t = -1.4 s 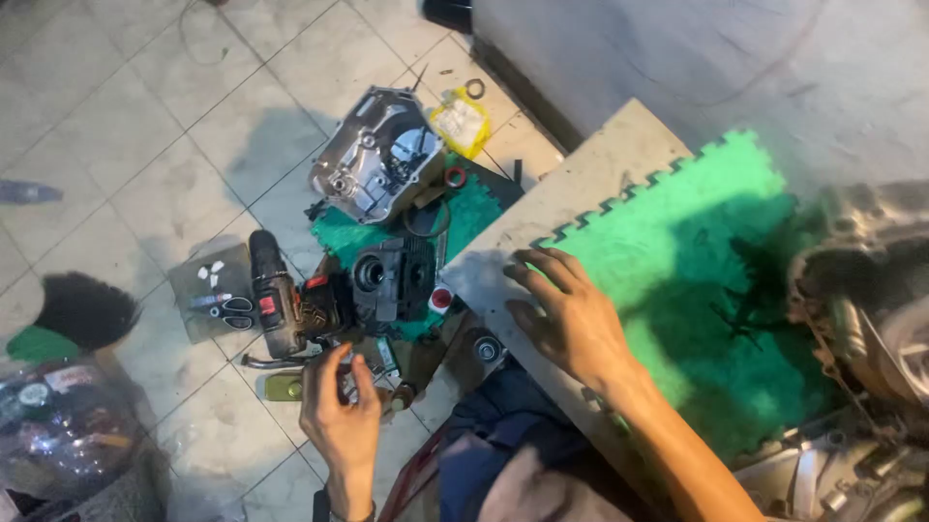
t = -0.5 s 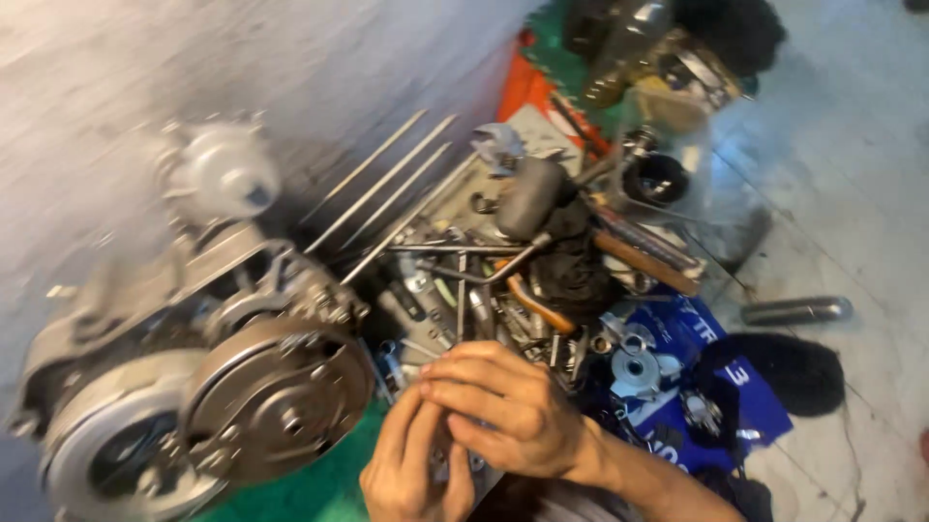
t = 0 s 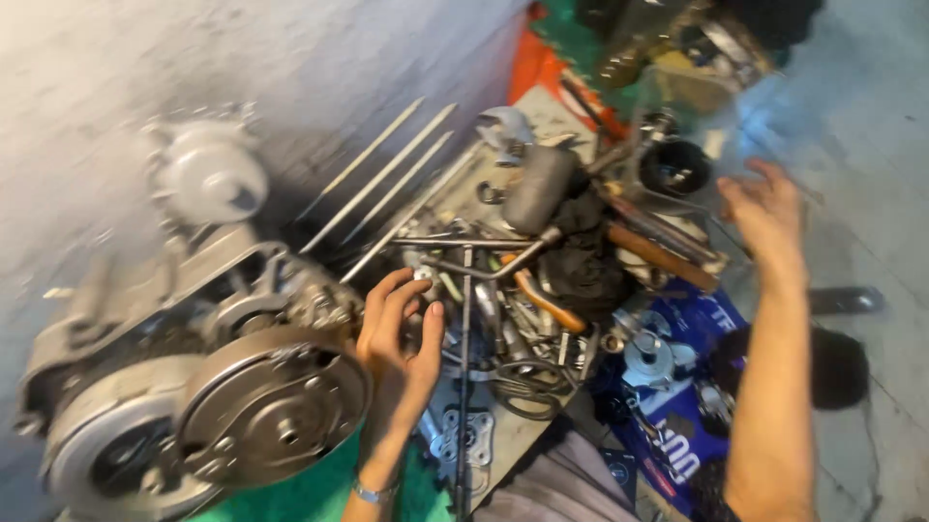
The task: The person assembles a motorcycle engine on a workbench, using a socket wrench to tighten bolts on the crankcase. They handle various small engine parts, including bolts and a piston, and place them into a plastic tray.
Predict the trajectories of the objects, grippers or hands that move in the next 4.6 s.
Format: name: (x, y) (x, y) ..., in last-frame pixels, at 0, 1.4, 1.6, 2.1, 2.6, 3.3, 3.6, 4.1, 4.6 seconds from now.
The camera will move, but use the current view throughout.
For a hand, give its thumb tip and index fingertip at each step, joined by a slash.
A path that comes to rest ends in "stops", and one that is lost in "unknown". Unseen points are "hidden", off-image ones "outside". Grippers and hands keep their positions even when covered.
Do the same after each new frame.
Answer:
clear plastic tray of engine parts: (682, 142) outside outside (193, 514) outside outside stops
round black cup of bolts: (675, 168) outside outside outside outside outside outside outside (370, 503)
right hand: (731, 180)/(760, 156) (418, 484)/(379, 453) (241, 484)/(195, 459) (300, 484)/(292, 473) (315, 512)/(301, 485) (279, 510)/(208, 519) outside outside (440, 474)/(409, 474)

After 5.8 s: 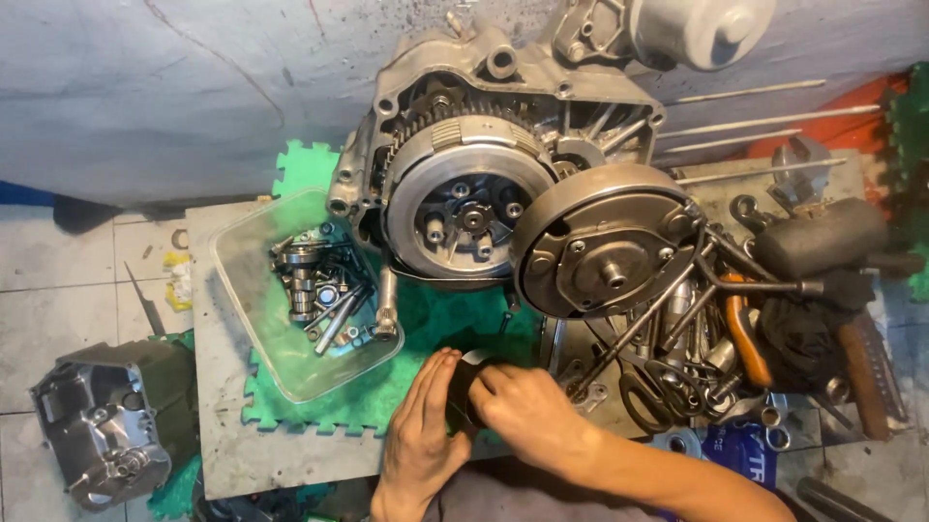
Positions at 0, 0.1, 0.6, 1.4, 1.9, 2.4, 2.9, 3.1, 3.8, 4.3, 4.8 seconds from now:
round black cup of bolts: (467, 391) (466, 393) (440, 374) (410, 386) stops
left hand: (453, 423)/(452, 358) (450, 425)/(451, 358) (447, 402)/(402, 344) (517, 410)/(507, 392) (506, 367)/(501, 354) (499, 368)/(499, 337) (395, 313)/(363, 281) (393, 307)/(362, 235) (391, 284)/(379, 236) (381, 282)/(376, 236) (387, 297)/(366, 270)
right hand: (494, 413)/(487, 396) (493, 413)/(486, 397) (533, 358)/(526, 341) (543, 350)/(516, 331) (524, 357)/(516, 334) (525, 337)/(526, 311) (479, 301)/(491, 295) (474, 312)/(484, 308) (462, 321)/(460, 316) (464, 323)/(456, 313) (449, 305)/(451, 294)

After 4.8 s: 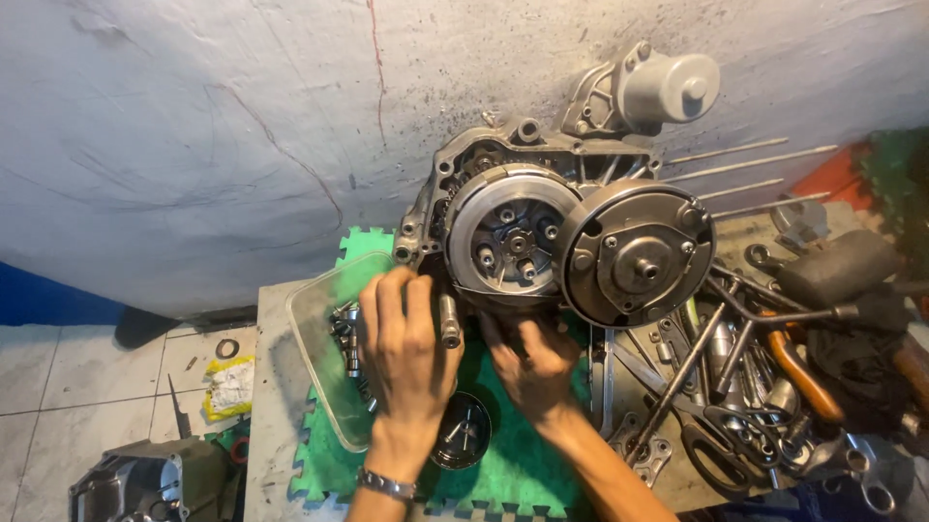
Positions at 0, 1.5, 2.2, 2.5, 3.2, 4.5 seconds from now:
left hand: (446, 306)/(430, 281) (477, 341)/(471, 336) (479, 341)/(466, 323) (473, 347)/(467, 346) (471, 337)/(462, 336) (483, 343)/(468, 341)
right hand: (495, 324)/(497, 311) (748, 412)/(746, 404) (810, 382)/(809, 383) (620, 424)/(620, 408) (575, 367)/(560, 334) (570, 298)/(587, 277)

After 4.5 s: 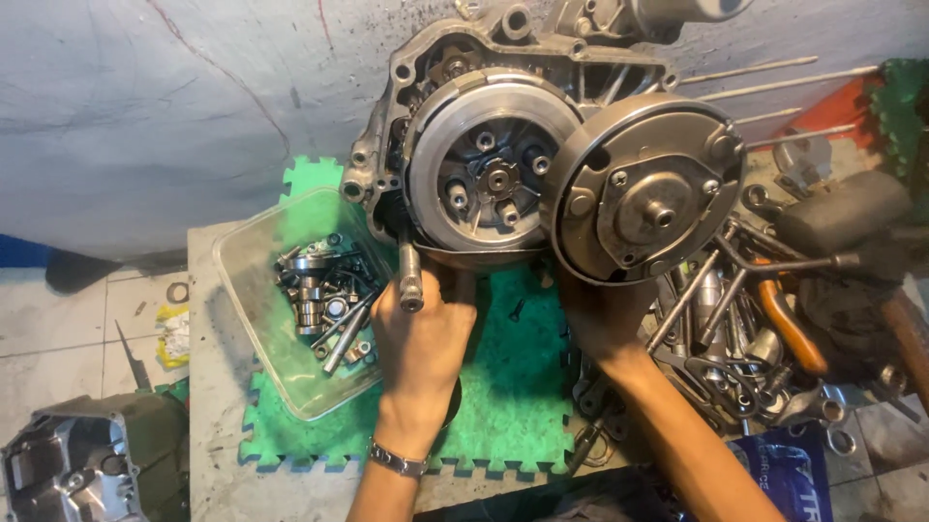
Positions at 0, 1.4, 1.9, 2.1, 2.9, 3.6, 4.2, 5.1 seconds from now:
left hand: (456, 305)/(439, 303) (453, 304)/(433, 302) (483, 276)/(508, 244) (485, 270)/(502, 232) (488, 274)/(502, 233) (492, 274)/(504, 237) (567, 305)/(555, 280) (479, 310)/(467, 314)
right hand: (558, 252)/(579, 227) (567, 267)/(558, 236) (572, 264)/(563, 236) (570, 266)/(555, 236) (570, 260)/(560, 226) (571, 259)/(566, 223) (558, 278)/(552, 251) (566, 270)/(563, 226)

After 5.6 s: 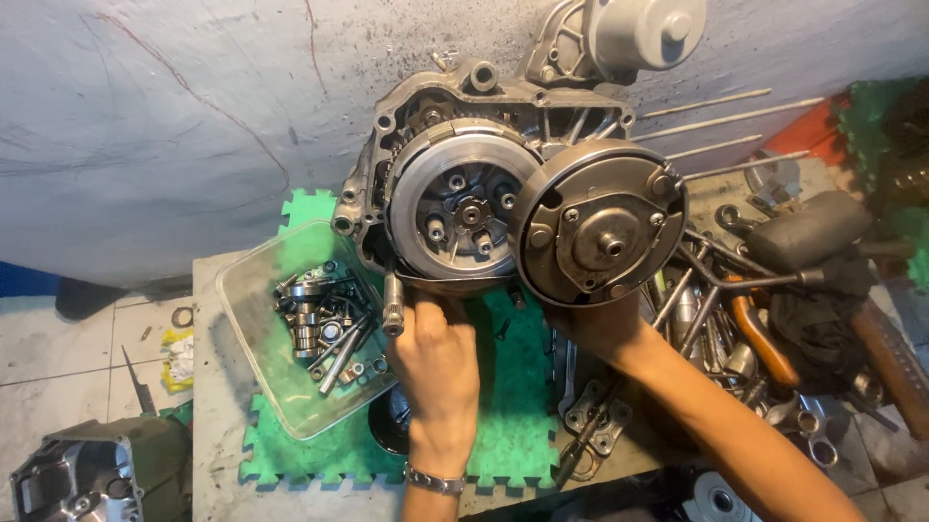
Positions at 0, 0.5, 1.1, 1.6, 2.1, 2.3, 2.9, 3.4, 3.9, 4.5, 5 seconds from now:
Y-shaped socket wrench: (717, 287) (717, 287) (695, 274) (699, 280) (604, 354) (589, 328) (578, 322) (604, 439) (562, 359) (556, 401) (564, 384)
left hand: (444, 326)/(439, 327) (509, 365)/(504, 342) (596, 435)/(582, 409) (590, 422)/(573, 398) (539, 312)/(544, 294) (543, 300)/(541, 287) (551, 354)/(543, 337) (591, 466)/(530, 407) (575, 374)/(551, 362) (547, 411)/(521, 392) (573, 412)/(556, 384)
right hand: (542, 291)/(534, 252) (540, 283)/(524, 260) (654, 291)/(640, 273) (726, 296)/(708, 264) (650, 371)/(623, 334) (634, 358)/(607, 315) (599, 351)/(599, 322) (614, 431)/(598, 407) (556, 356)/(555, 319) (546, 399)/(550, 365) (590, 415)/(574, 386)

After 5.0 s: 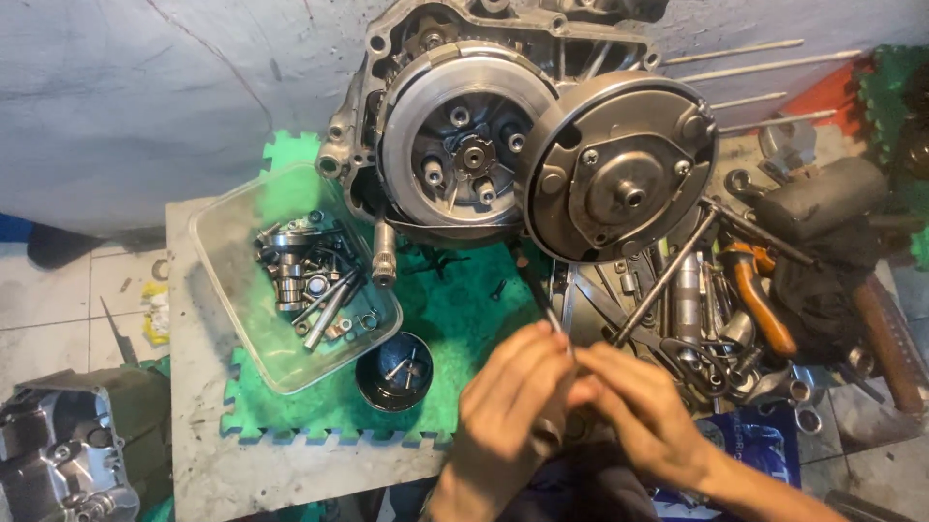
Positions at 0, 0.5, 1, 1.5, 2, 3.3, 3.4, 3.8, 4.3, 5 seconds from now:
Y-shaped socket wrench: (569, 355) (583, 299) (582, 291) (588, 289) (564, 281) (549, 286) (551, 269) (571, 289) (554, 288) (561, 308)
left hand: (584, 386)/(567, 356) (592, 311)/(573, 299) (570, 314)/(550, 293) (558, 305)/(543, 291) (551, 297)/(545, 287) (538, 281)/(526, 267) (529, 278)/(523, 275) (538, 292)/(537, 265) (537, 285)/(532, 277) (540, 299)/(532, 277)
right hand: (593, 388)/(578, 358) (605, 330)/(585, 297) (621, 323)/(603, 286) (620, 331)/(608, 286) (623, 371)/(574, 309) (586, 312)/(589, 278) (581, 312)/(587, 282) (628, 327)/(596, 287) (599, 293)/(596, 249) (607, 298)/(575, 296)

